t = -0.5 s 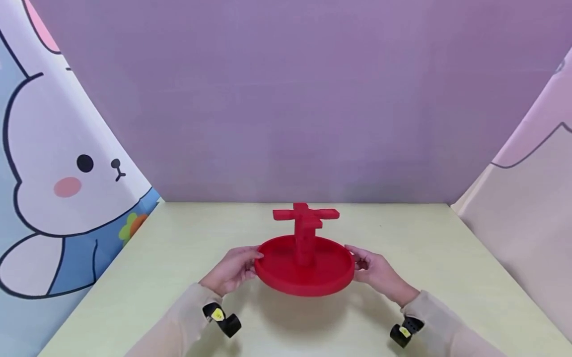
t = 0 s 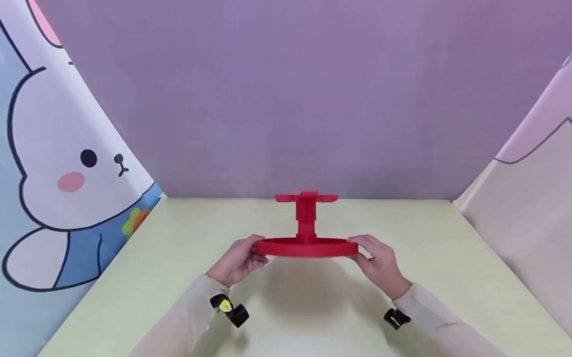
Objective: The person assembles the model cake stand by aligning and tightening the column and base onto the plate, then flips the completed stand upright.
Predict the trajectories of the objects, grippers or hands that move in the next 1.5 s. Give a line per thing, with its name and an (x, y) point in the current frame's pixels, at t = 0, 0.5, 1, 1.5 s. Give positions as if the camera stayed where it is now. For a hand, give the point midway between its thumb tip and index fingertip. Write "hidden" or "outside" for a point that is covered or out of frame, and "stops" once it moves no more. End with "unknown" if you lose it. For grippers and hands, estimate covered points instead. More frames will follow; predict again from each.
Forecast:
right hand: (344, 252) (350, 237) (353, 243) (348, 231)

